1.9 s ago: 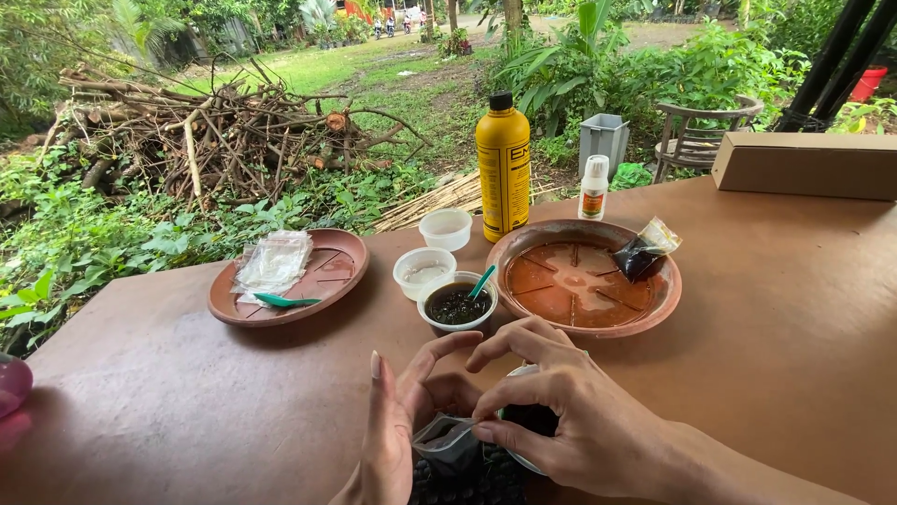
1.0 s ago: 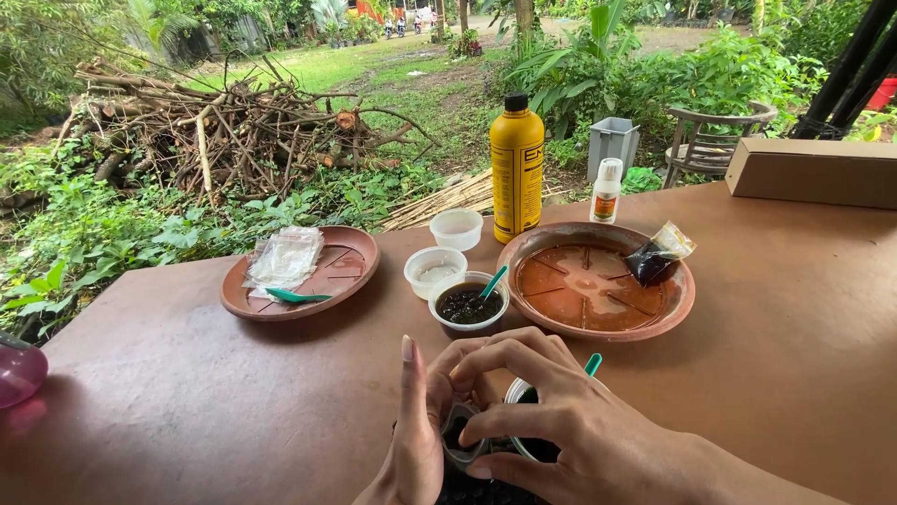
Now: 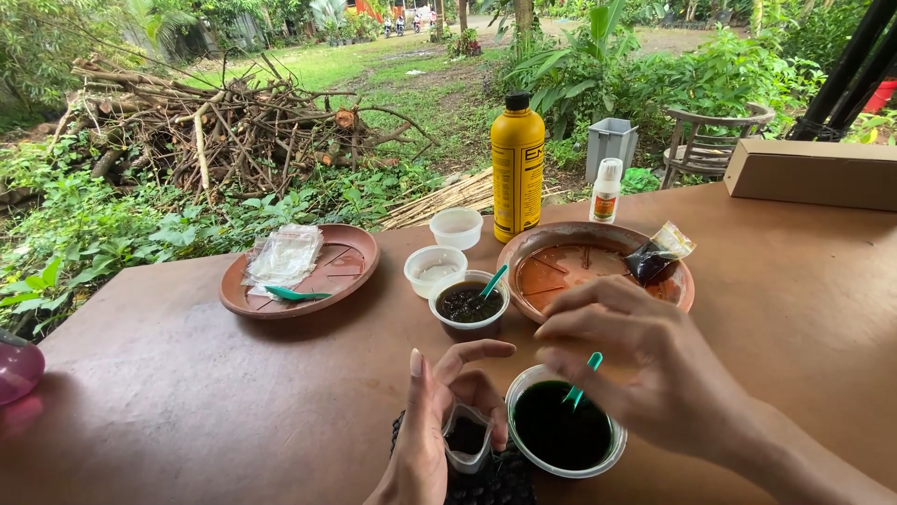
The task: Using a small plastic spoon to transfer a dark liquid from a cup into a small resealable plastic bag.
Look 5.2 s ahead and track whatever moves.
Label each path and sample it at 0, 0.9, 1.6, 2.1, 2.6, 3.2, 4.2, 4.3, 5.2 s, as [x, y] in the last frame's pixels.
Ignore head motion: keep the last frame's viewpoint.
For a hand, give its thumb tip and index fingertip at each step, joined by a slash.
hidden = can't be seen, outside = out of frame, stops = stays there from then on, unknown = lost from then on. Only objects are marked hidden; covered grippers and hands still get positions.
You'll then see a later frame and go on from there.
green plastic spoon: [582, 383] [559, 392] [574, 350] [567, 367] [562, 376] [565, 360] [500, 398] [498, 407] [567, 376]
left hand: [413, 361]/[518, 353] [413, 359]/[510, 355] [415, 363]/[511, 358] [418, 364]/[510, 357] [421, 363]/[514, 358] [422, 357]/[503, 341] [423, 355]/[491, 328] stops
right hand: [545, 355]/[536, 345] [547, 374]/[544, 376] [580, 306]/[583, 328] [568, 315]/[579, 344] [562, 319]/[573, 351] [575, 297]/[584, 330] [502, 371]/[506, 378] [500, 407]/[499, 393] [561, 312]/[569, 346]

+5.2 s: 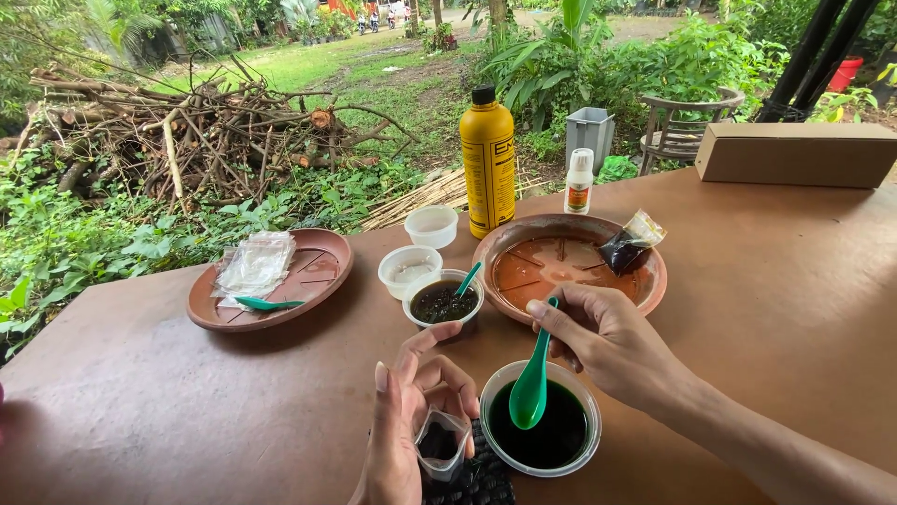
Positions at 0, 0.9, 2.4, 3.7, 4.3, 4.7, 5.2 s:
green plastic spoon: [534, 373] [536, 373] [447, 409] [544, 373] [548, 373] [542, 364] [477, 374]
right hand: [531, 307]/[541, 340] [533, 308]/[548, 341] [458, 393]/[466, 386] [539, 307]/[558, 343] [543, 305]/[559, 339] [544, 298]/[563, 332] [497, 301]/[503, 340]

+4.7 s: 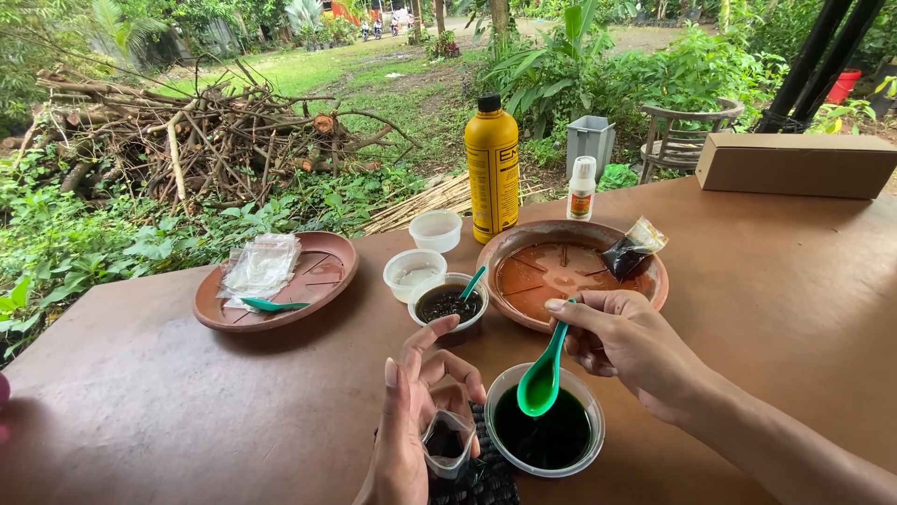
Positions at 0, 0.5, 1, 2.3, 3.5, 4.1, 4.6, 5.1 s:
green plastic spoon: [547, 368] [484, 377] [465, 411] [543, 378] [558, 358] stops
left hand: [394, 361]/[456, 321] [396, 358]/[459, 318] [393, 357]/[458, 320] [394, 360]/[457, 322] [391, 356]/[448, 316] [382, 355]/[448, 313] [423, 388]/[425, 333] [418, 452]/[387, 340]
right hand: [550, 303]/[568, 337] [504, 305]/[510, 344] [481, 412]/[484, 394] [530, 335]/[556, 369] [453, 486]/[432, 393] [443, 453]/[417, 382] [437, 442]/[412, 387] [432, 443]/[417, 387]

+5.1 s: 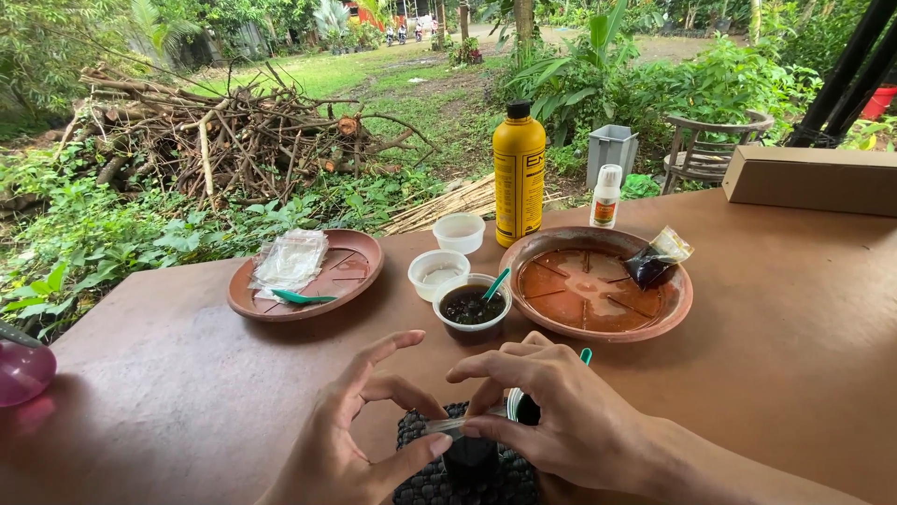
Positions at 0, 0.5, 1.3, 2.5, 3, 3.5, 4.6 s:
left hand: [447, 440]/[420, 332] [455, 435]/[428, 337] [449, 432]/[415, 328] [439, 424]/[409, 337] [441, 424]/[405, 327] [438, 423]/[411, 350] [446, 426]/[408, 326]
right hand: [460, 433]/[447, 379] [464, 432]/[451, 388] [486, 416]/[472, 381] [490, 409]/[476, 379] [491, 410]/[477, 376] [493, 414]/[482, 373] [486, 422]/[481, 388]

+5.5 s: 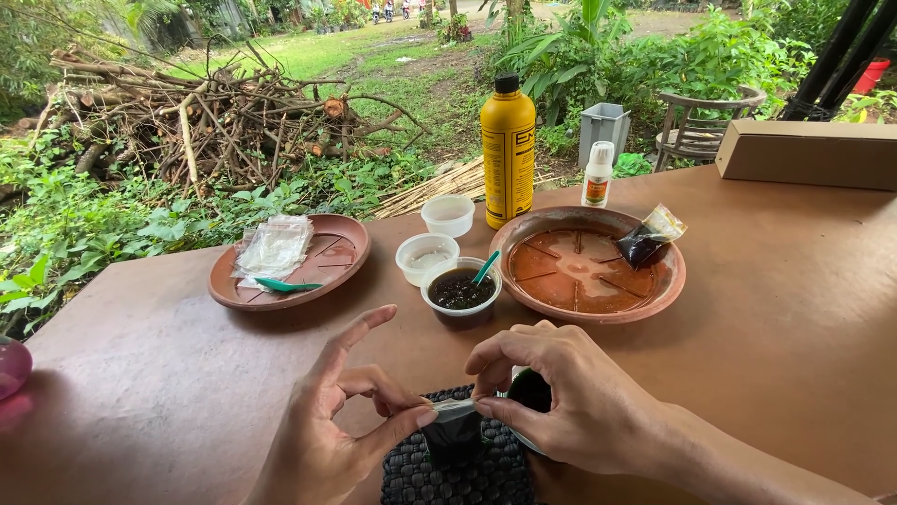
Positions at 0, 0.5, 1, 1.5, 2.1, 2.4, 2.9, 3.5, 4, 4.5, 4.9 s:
left hand: [433, 415]/[390, 305] [420, 415]/[382, 301] [419, 415]/[373, 295] [413, 413]/[362, 292] [409, 424]/[361, 286] [426, 423]/[364, 287] [427, 422]/[368, 291] [424, 421]/[366, 287] [424, 420]/[369, 289] [429, 421]/[367, 289] [440, 424]/[379, 293]

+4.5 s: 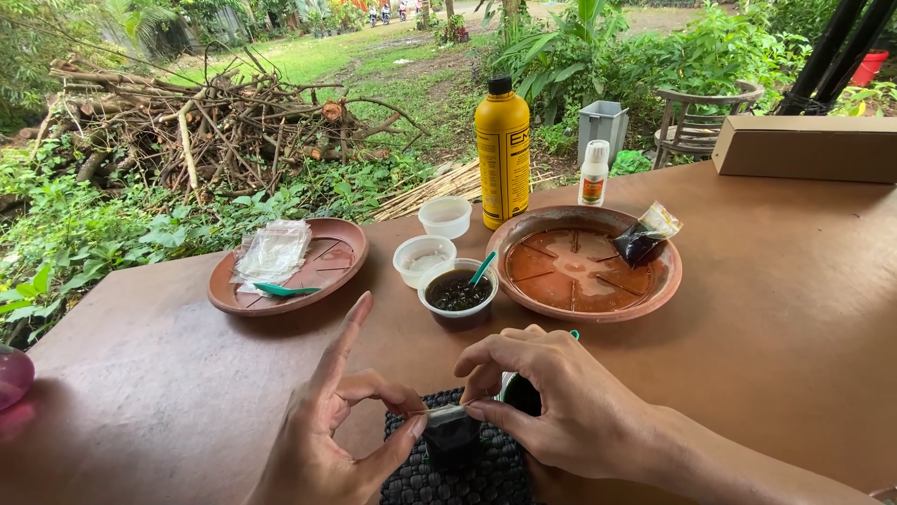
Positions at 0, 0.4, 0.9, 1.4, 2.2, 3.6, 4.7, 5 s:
small resealable plastic bag: [450, 435] [452, 439] [452, 440] [451, 438] [451, 440] [535, 244] [559, 219] [559, 218]
left hand: [425, 424]/[362, 293] [437, 427]/[373, 297] [437, 428]/[379, 299] [438, 423]/[375, 294] [439, 425]/[372, 293] [359, 373]/[271, 271] [393, 383]/[338, 291] [396, 385]/[347, 293]
right hand: [464, 412]/[458, 379] [462, 415]/[455, 379] [464, 416]/[453, 382] [460, 415]/[449, 381] [456, 414]/[450, 381] [547, 216]/[555, 178] [588, 173]/[579, 168] [574, 199]/[570, 180]

